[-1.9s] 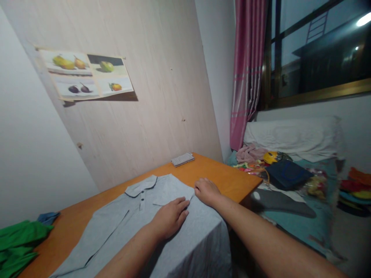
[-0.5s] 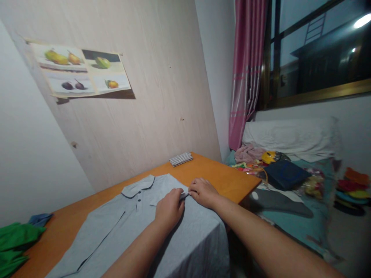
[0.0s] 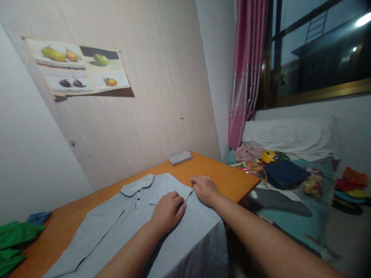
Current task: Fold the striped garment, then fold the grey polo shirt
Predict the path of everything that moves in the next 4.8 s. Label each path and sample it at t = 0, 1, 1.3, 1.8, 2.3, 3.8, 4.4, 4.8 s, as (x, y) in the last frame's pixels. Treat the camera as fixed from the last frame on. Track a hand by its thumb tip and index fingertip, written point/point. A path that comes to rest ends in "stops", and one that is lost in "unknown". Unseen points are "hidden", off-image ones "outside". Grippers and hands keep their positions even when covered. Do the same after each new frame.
grey polo shirt: (158, 238) (159, 235) (160, 233) (161, 233) (163, 230) (155, 241) (146, 258) (146, 258)
left hand: (185, 206)/(185, 207) (165, 200)/(162, 205) (168, 195)/(166, 197) (170, 196)/(168, 192) (175, 188)/(171, 186) (159, 203)/(156, 193) outside/(75, 269) outside/(81, 273)
right hand: (194, 184)/(189, 182) (187, 194)/(192, 198) (187, 194)/(192, 198) (187, 194)/(192, 198) (188, 195)/(193, 198) (189, 194)/(192, 198) (189, 196)/(191, 197) (178, 219)/(180, 202)

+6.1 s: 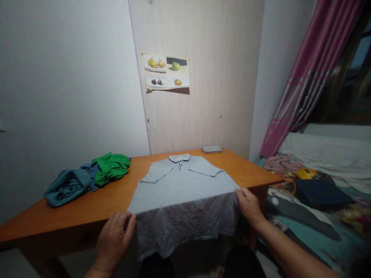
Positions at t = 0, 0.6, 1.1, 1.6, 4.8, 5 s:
grey polo shirt: (184, 195) (186, 194) (187, 200) (182, 183) (181, 169) (179, 169)
left hand: (135, 219)/(133, 220) (147, 253)/(150, 254) (130, 245)/(132, 248) (138, 186)/(138, 176) (162, 154)/(161, 156) (176, 159)/(174, 158)
right hand: (236, 190)/(237, 199) (230, 223)/(229, 226) (248, 207)/(246, 208) (229, 167)/(226, 160) (194, 148)/(194, 152) (183, 157)/(184, 156)

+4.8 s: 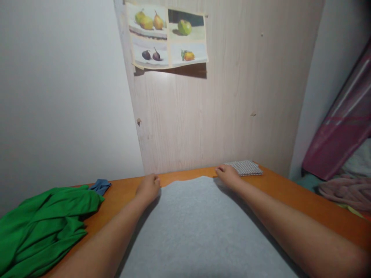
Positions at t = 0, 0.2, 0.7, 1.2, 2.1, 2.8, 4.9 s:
grey polo shirt: (197, 228) (194, 228) (195, 233) stops
left hand: (160, 179)/(160, 182) (185, 192)/(181, 185) (187, 197)/(180, 186) (164, 216)/(156, 202) (167, 277)/(163, 238) unknown
right hand: (215, 168)/(215, 175) (198, 186)/(197, 180) (198, 191)/(199, 182) (225, 198)/(228, 188) (239, 233)/(238, 210) unknown

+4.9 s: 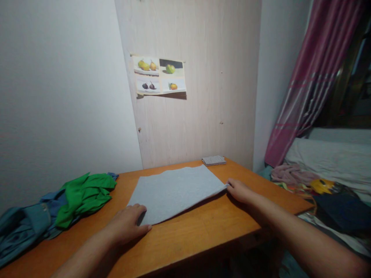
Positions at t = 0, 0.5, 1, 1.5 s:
grey polo shirt: (176, 192) (171, 187) (172, 181) (173, 169)
left hand: (149, 225)/(145, 215) (134, 219)/(140, 213) (126, 205)/(130, 204) unknown
right hand: (228, 186)/(228, 188) (220, 169)/(218, 167) (219, 163)/(217, 162) (221, 146)/(221, 144)

